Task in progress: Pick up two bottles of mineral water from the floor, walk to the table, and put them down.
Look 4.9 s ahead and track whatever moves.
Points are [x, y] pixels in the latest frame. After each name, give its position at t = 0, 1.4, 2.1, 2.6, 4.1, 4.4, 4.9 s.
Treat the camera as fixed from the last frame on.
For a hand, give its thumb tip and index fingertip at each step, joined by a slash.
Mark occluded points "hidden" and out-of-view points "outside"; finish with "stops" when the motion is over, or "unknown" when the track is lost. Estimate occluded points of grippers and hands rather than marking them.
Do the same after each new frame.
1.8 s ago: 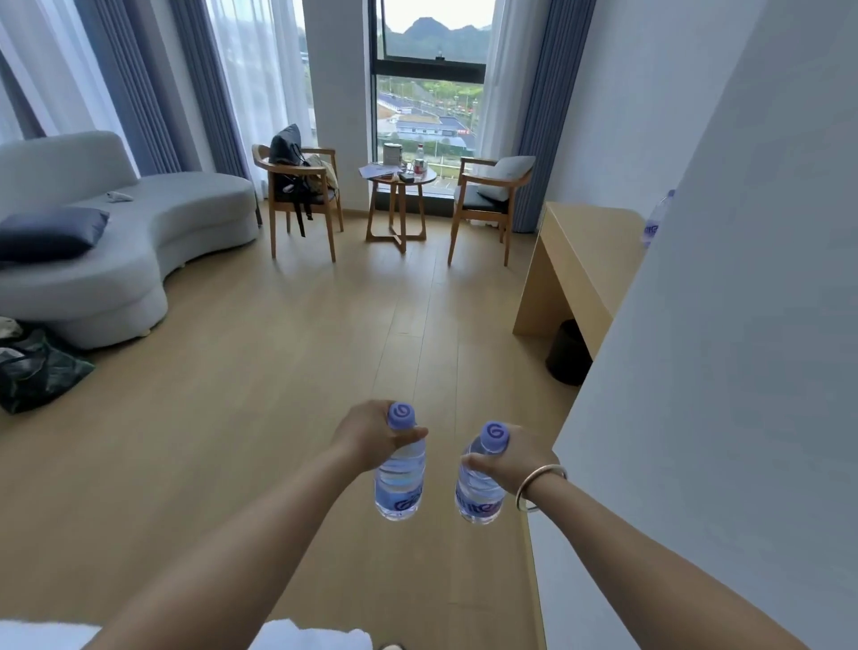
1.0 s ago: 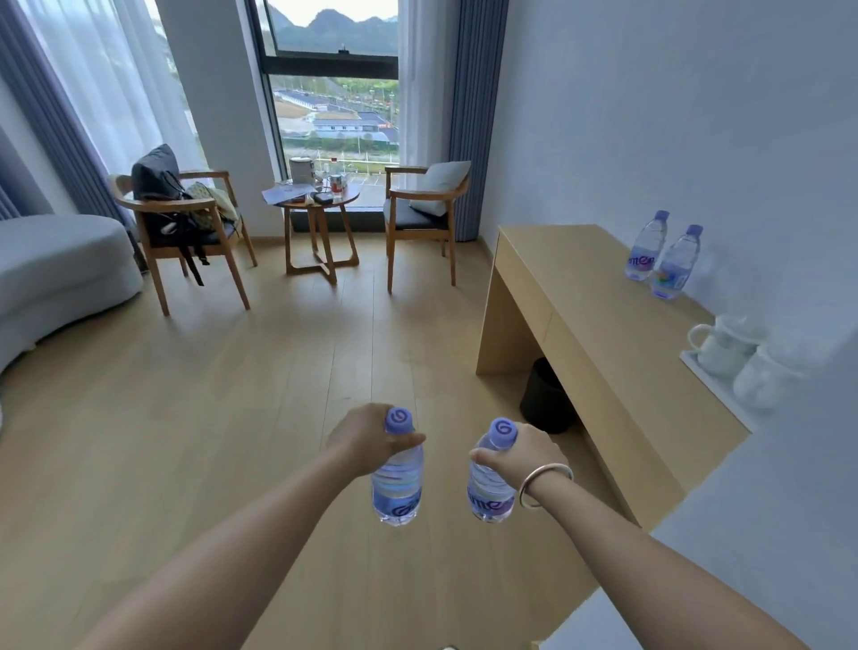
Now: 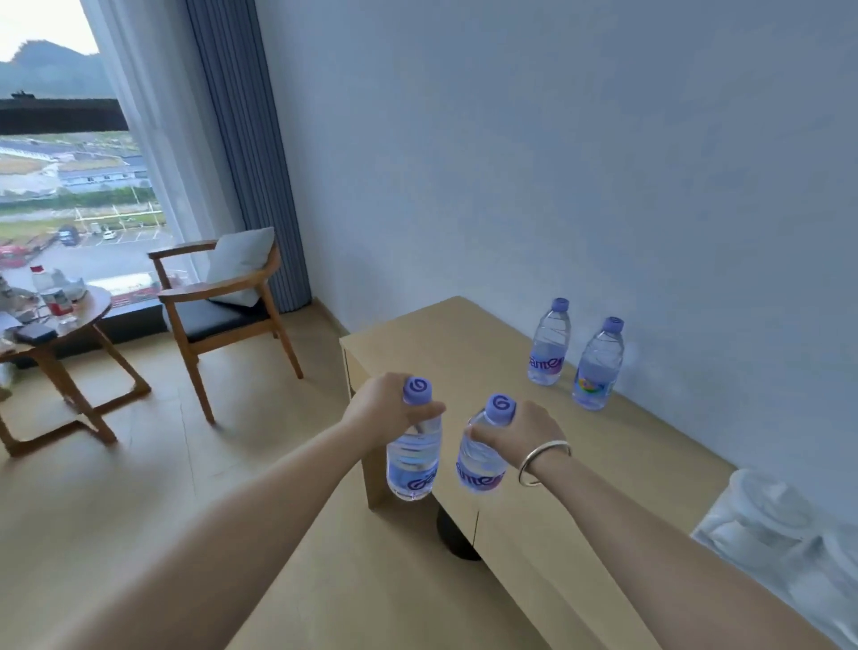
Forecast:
clear water bottle with blue cap: [413, 446] [502, 345] [504, 349] hidden hidden hidden hidden
clear water bottle with blue cap: [485, 448] [558, 386] [555, 391] [555, 391] hidden hidden hidden
left hand: [442, 402]/[410, 412] [513, 346]/[512, 338] [532, 456]/[538, 446] outside unknown
right hand: [466, 427]/[495, 435] [529, 357]/[553, 363] [562, 512]/[579, 539] outside unknown

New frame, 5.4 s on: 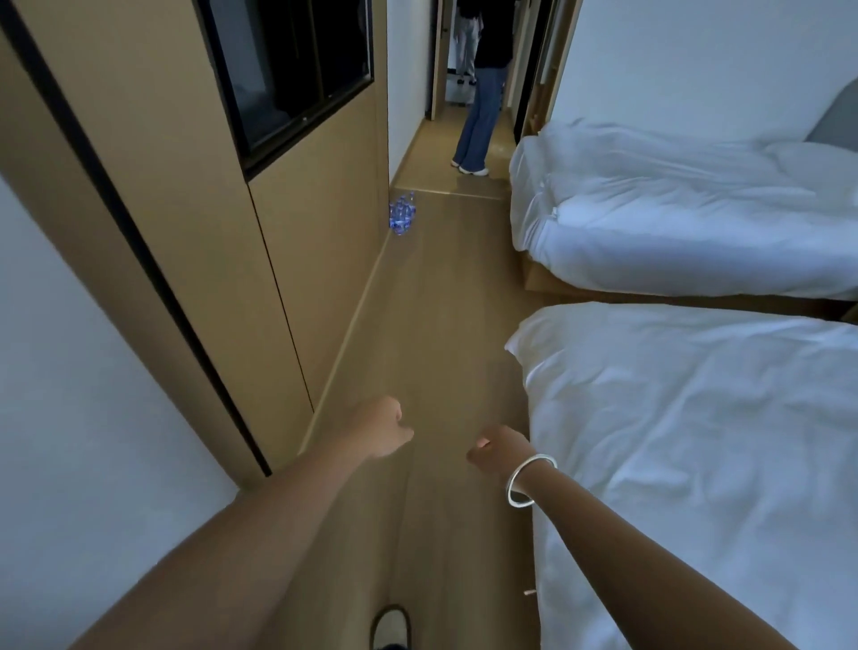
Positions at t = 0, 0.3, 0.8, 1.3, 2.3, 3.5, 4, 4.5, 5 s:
left hand: [409, 424]/[398, 426] [396, 336]/[385, 338] [433, 236]/[424, 239] [439, 191]/[432, 194] [447, 144]/[442, 146] [429, 123]/[427, 127] [422, 138]/[418, 144] [413, 174]/[413, 172] [404, 209]/[397, 210]
right hand: [472, 453]/[475, 458] [446, 365]/[450, 365] [466, 261]/[468, 264] [467, 207]/[469, 211] [464, 152]/[466, 156] [443, 127]/[445, 132] [439, 133]/[440, 138] [426, 172]/[427, 176] [415, 203]/[417, 203]

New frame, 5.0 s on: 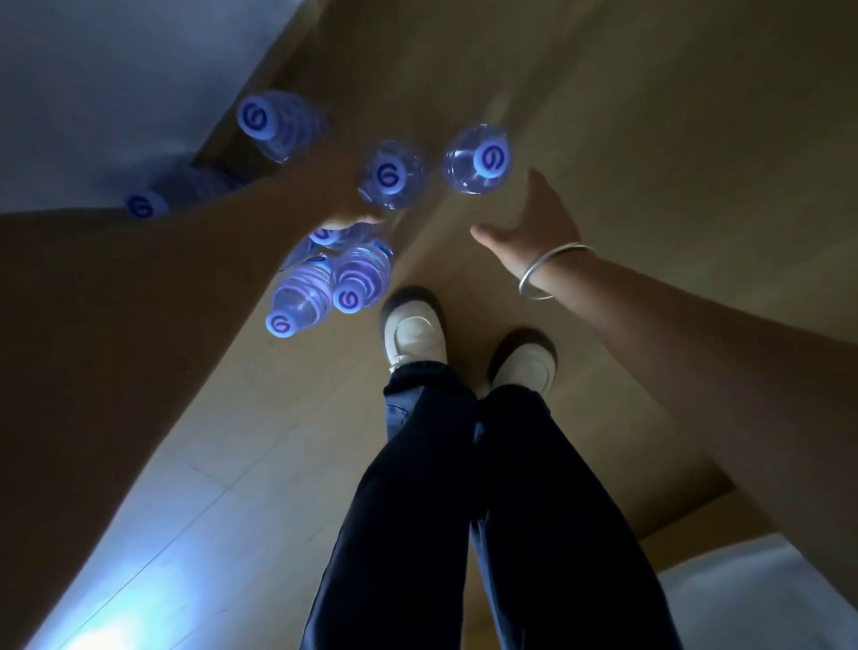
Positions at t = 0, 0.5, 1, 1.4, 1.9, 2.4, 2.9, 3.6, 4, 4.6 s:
clear water bottle with blue cap: [393, 174] [400, 171] [459, 205] hidden hidden hidden hidden hidden outside outside
clear water bottle with blue cap: [477, 158] [477, 156] [540, 232] outside hidden hidden hidden hidden outside outside
left hand: [379, 219]/[367, 153] [418, 206]/[407, 133] [496, 229]/[468, 197] unknown
right hand: [468, 224]/[525, 171] [446, 174]/[471, 135] [514, 243]/[540, 215] unknown

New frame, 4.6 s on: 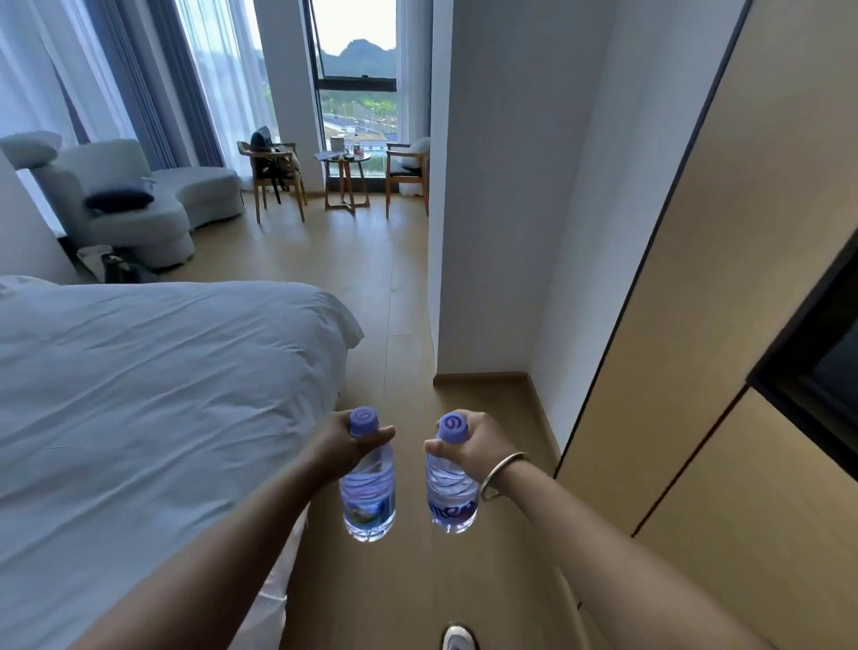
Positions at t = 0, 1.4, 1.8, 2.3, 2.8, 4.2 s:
clear water bottle with blue cap: [366, 480] [349, 198] [362, 179] [364, 164] [358, 148] [427, 128]
clear water bottle with blue cap: [452, 477] [385, 207] [386, 189] [387, 172] [378, 155] [437, 135]
left hand: [392, 430]/[375, 440] [358, 197]/[350, 208] [371, 185]/[361, 189] [370, 168]/[363, 172] [366, 151]/[360, 157] [441, 136]/[434, 136]
right hand: [422, 442]/[438, 441] [376, 205]/[385, 206] [378, 188]/[386, 187] [381, 173]/[388, 171] [375, 156]/[382, 156] [443, 138]/[446, 137]

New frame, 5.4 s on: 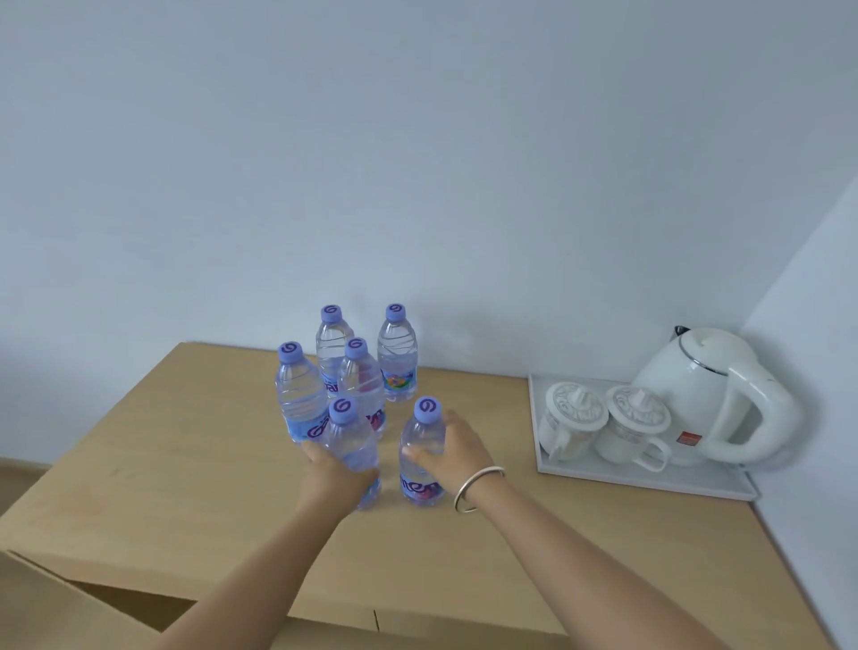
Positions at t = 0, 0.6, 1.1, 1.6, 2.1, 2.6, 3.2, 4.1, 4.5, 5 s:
clear water bottle with blue cap: [351, 453] [367, 467] hidden hidden hidden hidden hidden hidden hidden hidden
left hand: [375, 477]/[337, 463] [632, 564]/[600, 515] outside outside outside outside outside outside unknown
right hand: [404, 447]/[426, 425] [652, 554]/[662, 552] outside unknown

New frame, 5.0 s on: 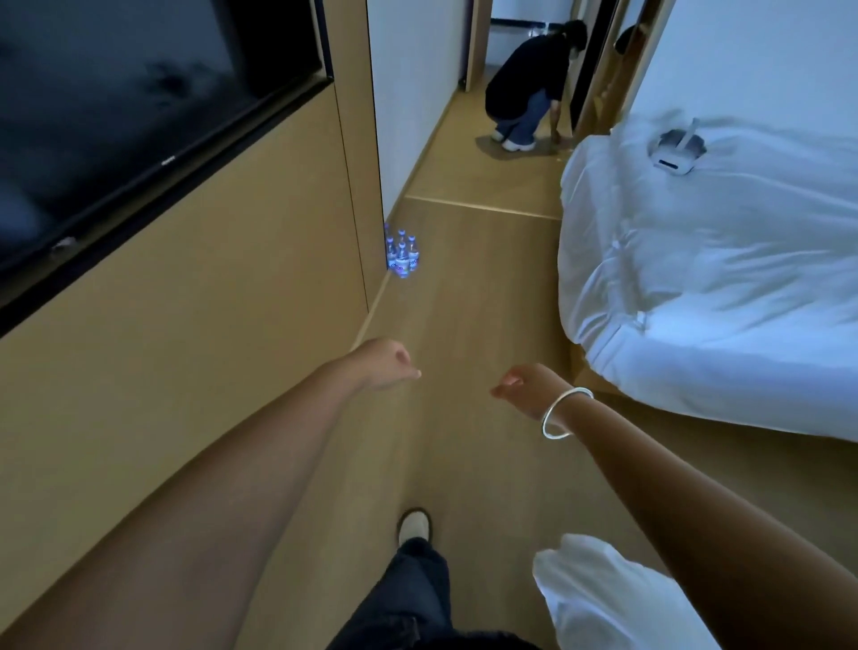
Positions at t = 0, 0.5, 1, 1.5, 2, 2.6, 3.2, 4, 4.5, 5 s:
clear water bottle with blue cap: [402, 263] [402, 263] [402, 263] [402, 263] [402, 263] [402, 263] [403, 247] [404, 221] [393, 211] [423, 245]
clear water bottle with blue cap: [413, 255] [413, 255] [413, 255] [413, 255] [413, 255] [413, 255] [416, 239] [420, 212] [395, 192] [401, 226]
left hand: [421, 371]/[408, 367] [409, 256]/[400, 260] [425, 186]/[418, 193] [420, 169]/[414, 163] [413, 192]/[405, 199] [410, 255]/[395, 255] unknown
right hand: [491, 389]/[501, 392] [459, 268]/[468, 274] [466, 189]/[471, 189] [453, 166]/[457, 171] [432, 186]/[437, 193] [426, 248]/[432, 246] unknown

